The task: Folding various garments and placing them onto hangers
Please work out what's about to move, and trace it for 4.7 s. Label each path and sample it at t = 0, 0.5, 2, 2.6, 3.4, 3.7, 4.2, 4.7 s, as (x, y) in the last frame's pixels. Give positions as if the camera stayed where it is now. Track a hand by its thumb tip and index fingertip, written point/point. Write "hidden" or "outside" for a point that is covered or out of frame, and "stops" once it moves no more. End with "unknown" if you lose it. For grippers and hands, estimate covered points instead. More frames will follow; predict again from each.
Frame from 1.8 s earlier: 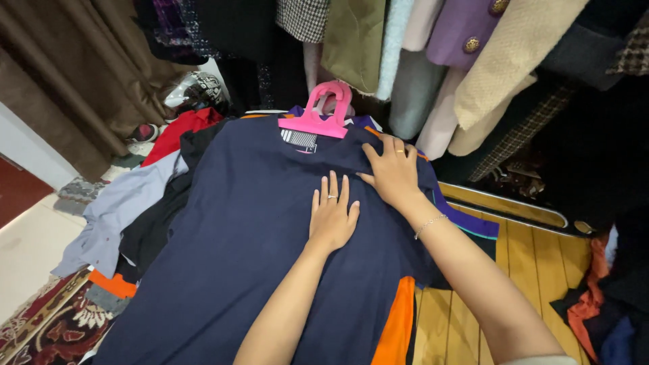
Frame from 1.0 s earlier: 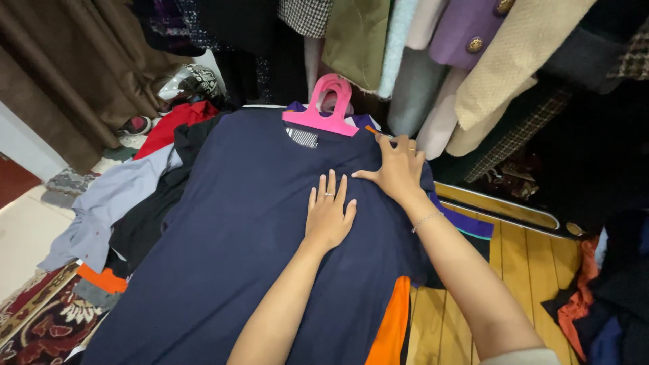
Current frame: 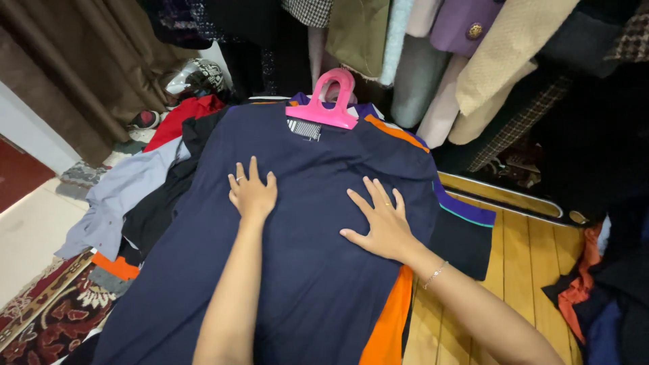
left hand: (271, 176)/(254, 161) (283, 177)/(266, 162) outside outside outside outside outside outside
right hand: (342, 234)/(349, 192) (344, 232)/(349, 194) outside outside outside outside outside outside

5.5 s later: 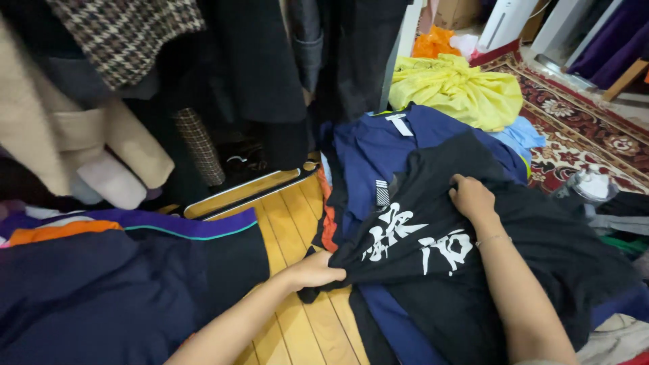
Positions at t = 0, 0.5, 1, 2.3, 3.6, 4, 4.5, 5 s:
black T-shirt with white characters: (467, 248) (420, 253) (350, 262) (345, 252) (347, 243) (332, 239) (310, 228) (311, 225)
left hand: (348, 273)/(347, 271) (294, 255)/(296, 255) (174, 240)/(169, 217) (191, 243)/(179, 211) (202, 249)/(195, 227) (171, 227)/(181, 217) (143, 228)/(142, 201) (159, 218)/(170, 212)
right hand: (451, 190)/(450, 182) (424, 179)/(423, 177) (374, 171)/(373, 167) (409, 177)/(423, 153) (453, 152)/(460, 150) (424, 151)/(428, 153) (447, 139)/(450, 146) (403, 157)/(407, 157)

